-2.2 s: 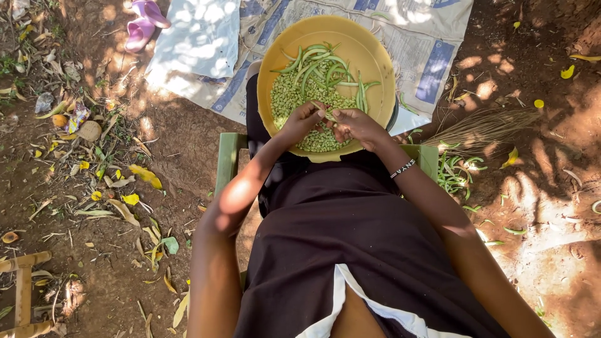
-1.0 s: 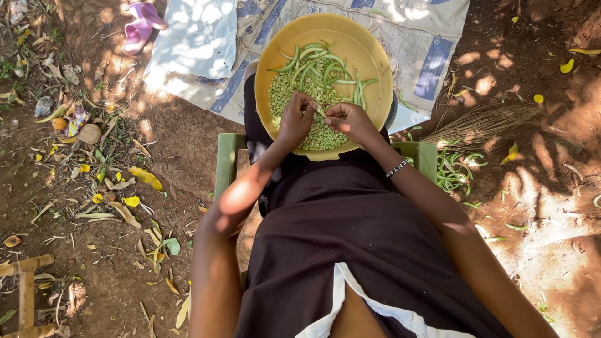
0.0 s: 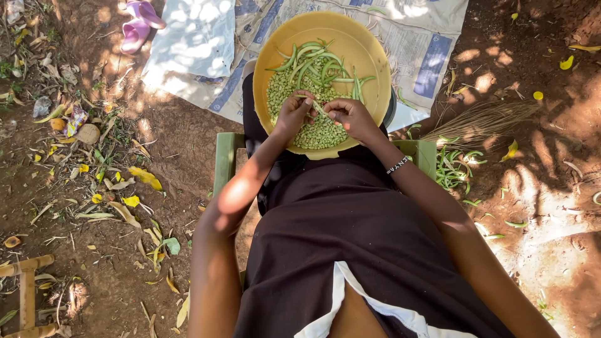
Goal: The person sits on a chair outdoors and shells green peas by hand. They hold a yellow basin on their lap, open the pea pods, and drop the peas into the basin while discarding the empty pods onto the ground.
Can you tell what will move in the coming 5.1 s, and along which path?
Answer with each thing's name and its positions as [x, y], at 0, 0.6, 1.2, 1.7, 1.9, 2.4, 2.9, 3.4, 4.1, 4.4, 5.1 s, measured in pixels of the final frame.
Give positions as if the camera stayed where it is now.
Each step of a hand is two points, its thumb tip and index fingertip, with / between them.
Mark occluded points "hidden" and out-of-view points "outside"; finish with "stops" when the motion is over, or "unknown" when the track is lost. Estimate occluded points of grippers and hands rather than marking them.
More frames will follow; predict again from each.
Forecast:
green pea pod: [318, 108] [318, 113] [513, 98] hidden hidden hidden hidden hidden hidden hidden hidden
green pea pod: hidden hidden hidden [355, 85] [347, 80] [325, 107] [332, 104] [339, 119] [323, 103] [328, 110] [323, 109]
left hand: [309, 99]/[314, 98] [312, 99]/[315, 100] [308, 98]/[317, 99] [306, 96]/[314, 100] [313, 103]/[314, 97] [325, 112]/[324, 102] [327, 114]/[328, 105] [335, 127]/[343, 125] [320, 101]/[322, 103] [329, 113]/[331, 120] [322, 108]/[323, 118]
right hand: [327, 111]/[322, 110] [325, 112]/[323, 115] [483, 92]/[485, 86] [356, 115]/[353, 105] [357, 102]/[352, 90] [336, 104]/[328, 101] [343, 87]/[332, 96] [334, 94]/[332, 111] [335, 97]/[329, 107] [336, 97]/[330, 104] [326, 113]/[328, 107]

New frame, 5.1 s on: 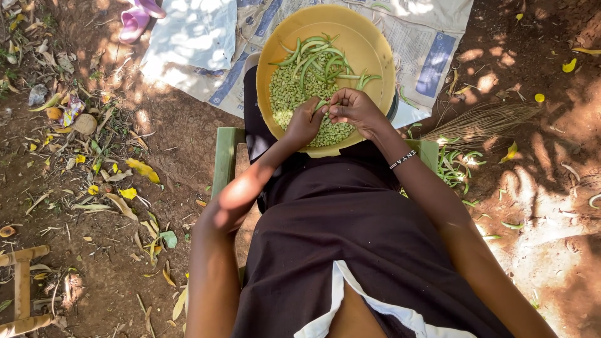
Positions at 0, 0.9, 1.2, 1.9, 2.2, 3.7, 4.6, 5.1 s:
left hand: [324, 104]/[324, 114] [330, 102]/[331, 113] [326, 101]/[325, 117] [329, 101]/[326, 111] [323, 98]/[323, 107] [325, 108]/[325, 96] [315, 95]/[316, 86] [316, 99]/[317, 91]
right hand: [328, 109]/[330, 103] [331, 105]/[333, 100] [331, 109]/[333, 104] [331, 112]/[327, 102] [327, 102]/[325, 99] [331, 100]/[330, 99] [319, 106]/[323, 116] [327, 100]/[333, 121]

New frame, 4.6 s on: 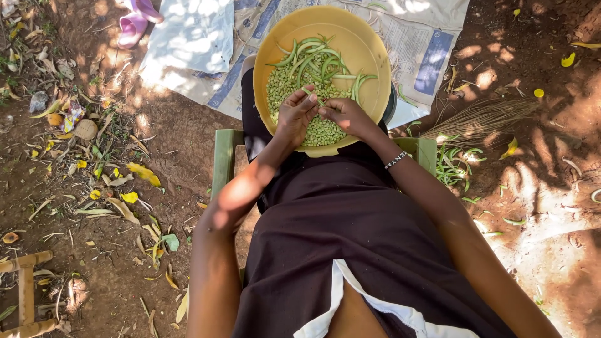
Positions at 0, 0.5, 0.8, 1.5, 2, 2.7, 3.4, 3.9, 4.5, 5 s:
green pea pod: [316, 100] [321, 104] [327, 109] [335, 103] [335, 104] [331, 113] [340, 109] [333, 100] stops
left hand: [313, 96]/[313, 87] [314, 99]/[315, 91] [308, 95]/[315, 95] [336, 113]/[336, 103] [334, 110]/[334, 112] [328, 107]/[328, 118] [328, 104]/[327, 111] [324, 103]/[323, 110] [330, 106]/[330, 106] [323, 101]/[325, 104]
right hand: [316, 106]/[321, 117] [325, 100]/[331, 121] [324, 101]/[328, 120] [338, 85]/[335, 95] [339, 85]/[331, 99] [336, 89]/[334, 106] [333, 93]/[332, 99] [327, 104]/[324, 98] [334, 94]/[334, 88] [333, 95]/[331, 90]

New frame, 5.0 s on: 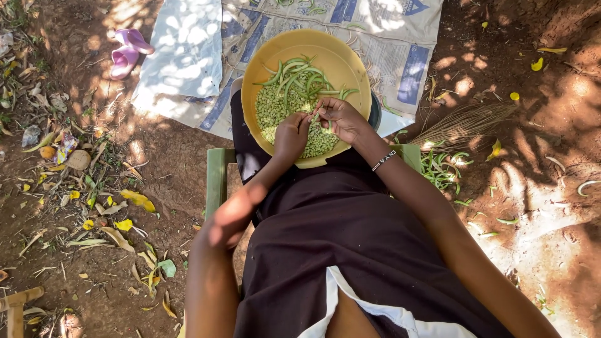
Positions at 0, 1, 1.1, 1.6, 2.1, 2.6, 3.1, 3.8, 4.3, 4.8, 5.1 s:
green pea pod: [315, 115] [313, 116] [311, 117] [311, 118] [308, 124] [311, 123] [310, 119] [444, 120] hidden hidden hidden
left hand: [308, 116]/[310, 118] [304, 111]/[308, 125] [304, 114]/[308, 127] [307, 116]/[308, 130] [318, 125]/[312, 136] [321, 127]/[311, 141] [314, 121]/[313, 119] [303, 121]/[311, 123] [310, 139]/[316, 137] [305, 152]/[309, 140] [304, 153]/[304, 138]
right hand: [317, 110]/[315, 105] [314, 111]/[309, 112] [314, 112]/[310, 112] [318, 108]/[314, 109] [316, 109]/[313, 108] [312, 112]/[316, 108] [313, 109]/[316, 106] [480, 97]/[462, 114] [442, 134]/[440, 132] [304, 166]/[300, 171] [308, 165]/[311, 167]

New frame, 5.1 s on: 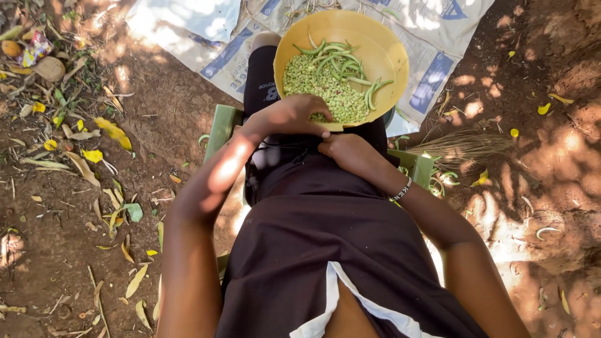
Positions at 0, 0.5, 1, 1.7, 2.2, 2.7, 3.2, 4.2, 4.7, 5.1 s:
yellow plastic basin: [341, 69] [344, 70] [341, 88] [345, 94] [356, 87] stops
left hand: [328, 138]/[330, 122] [318, 150]/[339, 109] [314, 139]/[314, 134] [355, 100]/[355, 93] [355, 96]/[357, 93] [365, 87]/[363, 86] [379, 84]/[376, 78] [356, 106]/[365, 104] [339, 92]/[349, 88] [353, 98]/[357, 106]
right hand: [324, 150]/[326, 153] [363, 117]/[363, 90] [356, 141]/[350, 143] [352, 156]/[351, 156] [373, 120]/[363, 119] [398, 73]/[391, 70] [383, 76]/[383, 72] [372, 78]/[359, 86] [366, 85]/[361, 83] [374, 78]/[360, 89]

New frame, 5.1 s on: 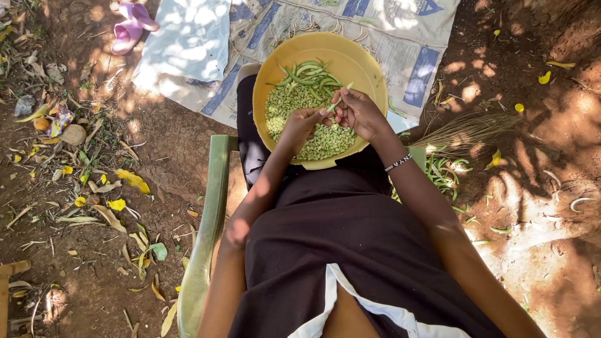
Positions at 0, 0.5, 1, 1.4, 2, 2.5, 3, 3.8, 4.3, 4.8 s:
green pea pod: [339, 100] [337, 102] [337, 98] [335, 101] [329, 107] [326, 110] [324, 111] [327, 107] stops
left hand: [326, 109]/[333, 115] [328, 119]/[325, 118] [331, 116]/[328, 121] [320, 107]/[326, 118] [323, 110]/[325, 110] [317, 109]/[321, 113] [320, 109]/[321, 115] [319, 106]/[320, 109] stops
right hand: [343, 88]/[333, 99] [338, 92]/[331, 104] [326, 105]/[325, 103] [328, 107]/[325, 101] [332, 96]/[331, 97] [329, 102]/[328, 101] [325, 109]/[327, 104] [330, 109]/[324, 101] [333, 98]/[333, 95] [329, 100]/[330, 96]

